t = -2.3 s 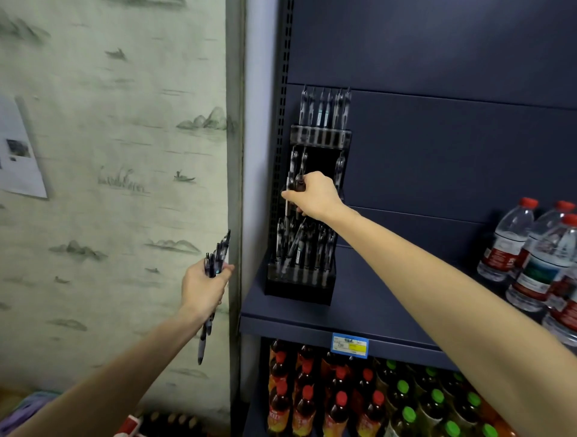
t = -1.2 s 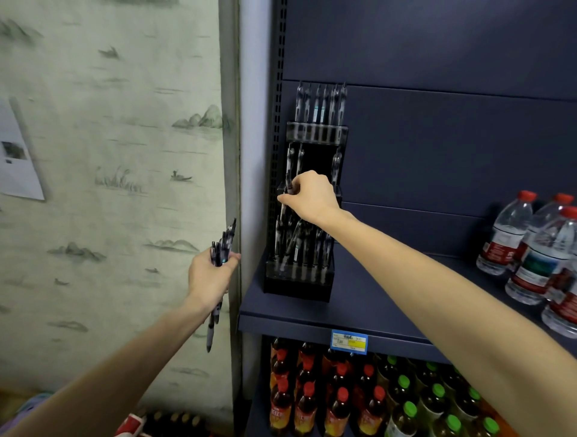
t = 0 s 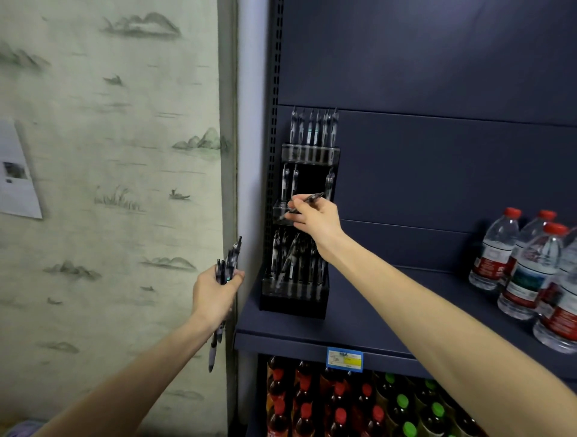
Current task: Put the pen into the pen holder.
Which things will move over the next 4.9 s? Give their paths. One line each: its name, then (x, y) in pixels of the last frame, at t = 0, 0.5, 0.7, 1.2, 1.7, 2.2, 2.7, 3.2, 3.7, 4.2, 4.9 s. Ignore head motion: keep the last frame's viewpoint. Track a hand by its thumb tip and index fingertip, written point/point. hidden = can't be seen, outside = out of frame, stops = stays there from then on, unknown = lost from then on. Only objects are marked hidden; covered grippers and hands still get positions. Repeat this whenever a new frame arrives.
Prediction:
bunch of black gel pens: (223, 293) (220, 296) (221, 297) (211, 303) (221, 293) (228, 284) (229, 288) (238, 291) (215, 295) (232, 290) (259, 276)
black gel pen: (301, 205) (289, 214) (277, 217) (307, 200) (308, 200) (286, 227) (277, 253) hidden hidden hidden hidden
black gel pen: hidden hidden hidden hidden hidden hidden hidden (267, 231) (276, 253) hidden hidden
left hand: (239, 272)/(235, 279) (236, 276)/(234, 281) (238, 276)/(236, 282) (228, 282)/(225, 289) (238, 272)/(235, 278) (244, 262)/(241, 267) (247, 268)/(245, 272) (260, 270)/(253, 278) (231, 258)/(226, 271) (255, 253)/(249, 267) (282, 223)/(280, 246)
right hand: (296, 202)/(291, 200) (283, 216)/(276, 215) (272, 219)/(265, 217) (307, 186)/(317, 179) (311, 179)/(315, 176) (283, 211)/(284, 208) (282, 220)/(288, 233) (275, 194)/(279, 210) (274, 220)/(280, 233) (245, 230)/(248, 237) (272, 209)/(271, 219)

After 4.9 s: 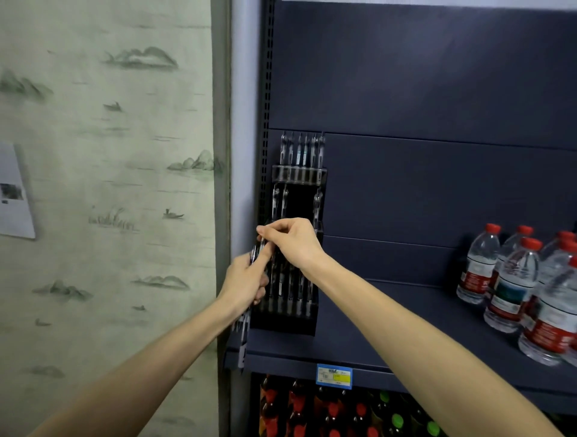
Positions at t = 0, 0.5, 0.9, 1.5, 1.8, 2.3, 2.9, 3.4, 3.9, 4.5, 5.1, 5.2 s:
bunch of black gel pens: (249, 293) (240, 294) (250, 238) (269, 200) (274, 200) (276, 195) (271, 193) (268, 194) (265, 210) (244, 232) stops
black gel pen: (257, 252) (277, 235) (307, 201) (315, 194) (314, 193) (311, 195) (309, 203) stops
black gel pen: hidden hidden hidden hidden hidden hidden hidden hidden (277, 178) (308, 175) (304, 190) (302, 195)
left hand: (271, 241)/(269, 263) (252, 232)/(259, 266) (247, 188)/(264, 216) (262, 150)/(276, 178) (268, 149)/(282, 176) (271, 145)/(283, 173) (264, 143)/(276, 170) (259, 142)/(271, 168) (270, 157)/(281, 186) (249, 171)/(263, 196) stops
right hand: (261, 227)/(261, 238) (292, 199)/(289, 206) (313, 165)/(312, 164) (316, 162)/(314, 162) (317, 162)/(314, 162) (314, 167)/(312, 167) (308, 174)/(309, 174) (315, 183)/(308, 180) (284, 161)/(283, 175) (319, 148)/(315, 158) (307, 161)/(308, 176) (305, 165)/(307, 182)

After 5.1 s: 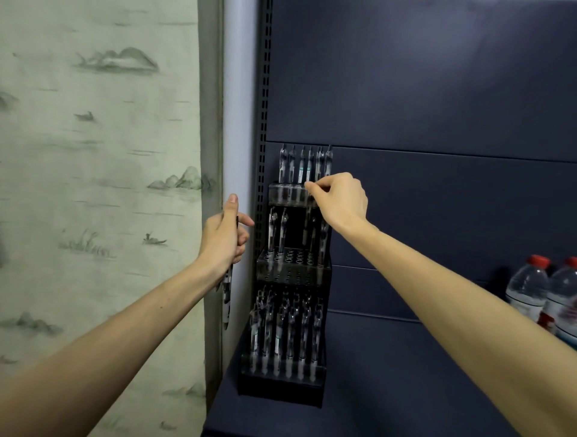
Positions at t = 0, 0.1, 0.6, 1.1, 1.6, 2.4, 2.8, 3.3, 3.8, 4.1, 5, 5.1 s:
bunch of black gel pens: (228, 268) (229, 269) (241, 266) (244, 276) (248, 280) (255, 270) (239, 272) (241, 261) (236, 245) (236, 230) (253, 208) hidden
black gel pen: (307, 216) (305, 222) (302, 237) hidden hidden hidden (303, 236) (303, 236) (303, 236) (303, 236) hidden hidden
black gel pen: hidden hidden hidden hidden hidden (269, 228) (297, 210) (298, 219) (297, 226) (296, 226) (312, 233) (312, 233)
black gel pen: hidden hidden hidden hidden hidden hidden hidden hidden hidden hidden (274, 255) (284, 233)
left hand: (232, 195)/(250, 224) (235, 195)/(252, 224) (244, 192)/(258, 224) (246, 203)/(270, 227) (253, 210)/(270, 219) (274, 208)/(278, 224) (246, 210)/(254, 229) (242, 206)/(253, 221) (237, 186)/(249, 201) (246, 176)/(248, 188) (253, 181)/(261, 180) (235, 171)/(247, 177)
right hand: (311, 180)/(312, 199) (309, 185)/(312, 205) (301, 205)/(313, 215) (264, 206)/(263, 213) (267, 218)/(262, 223) (278, 198)/(275, 205) (312, 168)/(309, 174) (305, 180)/(304, 188) (302, 186)/(304, 196) (295, 189)/(301, 196) (269, 253)/(274, 255) (281, 242)/(283, 237)

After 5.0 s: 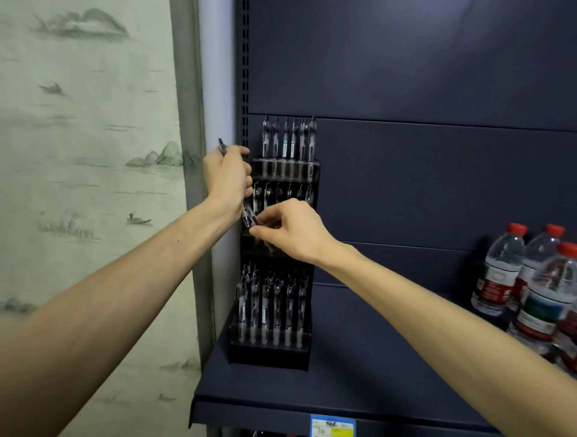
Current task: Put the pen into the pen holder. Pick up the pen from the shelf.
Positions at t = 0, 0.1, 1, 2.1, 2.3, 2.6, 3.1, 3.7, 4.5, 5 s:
black gel pen: (258, 229) (268, 207) (302, 183) (299, 206) (298, 211) (297, 212) hidden hidden hidden hidden
black gel pen: hidden (224, 178) (247, 216) (278, 196) (278, 198) (285, 197) (294, 205) (299, 223) (298, 217) hidden
left hand: (234, 153)/(241, 153) (215, 144)/(227, 150) (245, 183)/(256, 192) (271, 165)/(266, 162) (272, 166)/(263, 166) (283, 165)/(275, 165) (290, 175)/(281, 175) (297, 196)/(294, 196) (339, 259)/(347, 251) (554, 290)/(574, 280)
right hand: (252, 227)/(257, 229) (264, 216)/(266, 211) (304, 166)/(308, 155) (300, 177)/(306, 188) (300, 176)/(318, 199) (325, 165)/(321, 184) (352, 173)/(346, 186) (341, 196)/(334, 207) (385, 267)/(382, 256) outside

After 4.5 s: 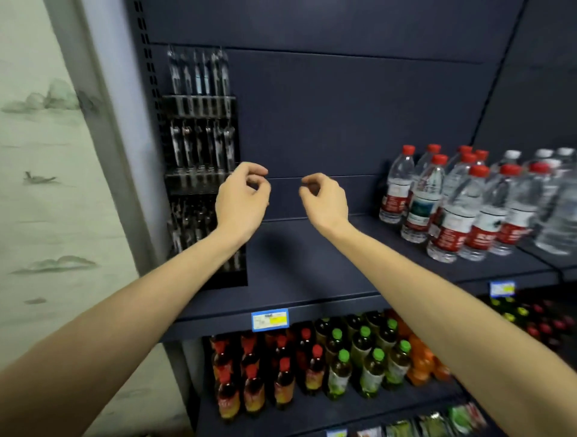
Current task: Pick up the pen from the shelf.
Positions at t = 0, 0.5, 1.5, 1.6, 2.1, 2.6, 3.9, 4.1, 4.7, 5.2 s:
left hand: (262, 183)/(268, 175) (419, 183)/(431, 173) outside outside outside outside outside outside outside outside
right hand: (304, 187)/(302, 180) (494, 195)/(490, 181) outside outside outside outside outside outside outside outside

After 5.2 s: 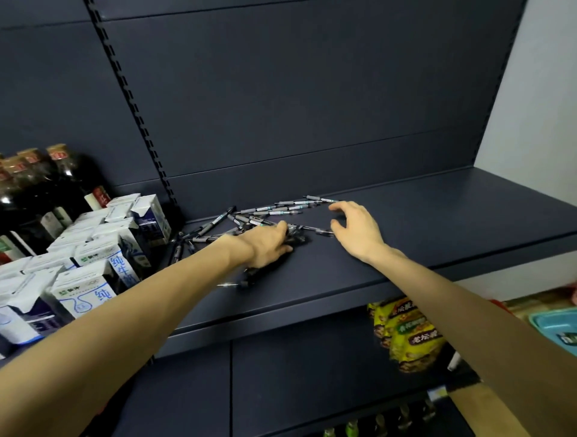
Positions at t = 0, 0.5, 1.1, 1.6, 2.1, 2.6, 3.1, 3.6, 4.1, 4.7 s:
handful of black gel pens: (272, 241) (267, 244) (240, 204) (182, 211) (151, 211) (164, 220) (165, 217) (179, 222) (176, 226) (172, 227)
black gel pen: hidden hidden hidden hidden (217, 237) (217, 237) (227, 237) (242, 241) (240, 253) (231, 259)
left hand: (290, 248)/(277, 238) (279, 245)/(274, 238) (250, 201)/(246, 194) (200, 210)/(185, 205) (171, 205)/(159, 210) (181, 212)/(170, 216) (185, 213)/(171, 218) (200, 217)/(184, 222) (198, 222)/(184, 224) (193, 223)/(176, 228)
right hand: (334, 221)/(331, 207) (331, 223)/(325, 213) (315, 226)/(318, 208) (247, 245)/(248, 221) (229, 239)/(240, 222) (232, 239)/(242, 235) (249, 232)/(249, 228) (267, 237)/(266, 239) (270, 254)/(267, 252) (227, 277)/(248, 252)

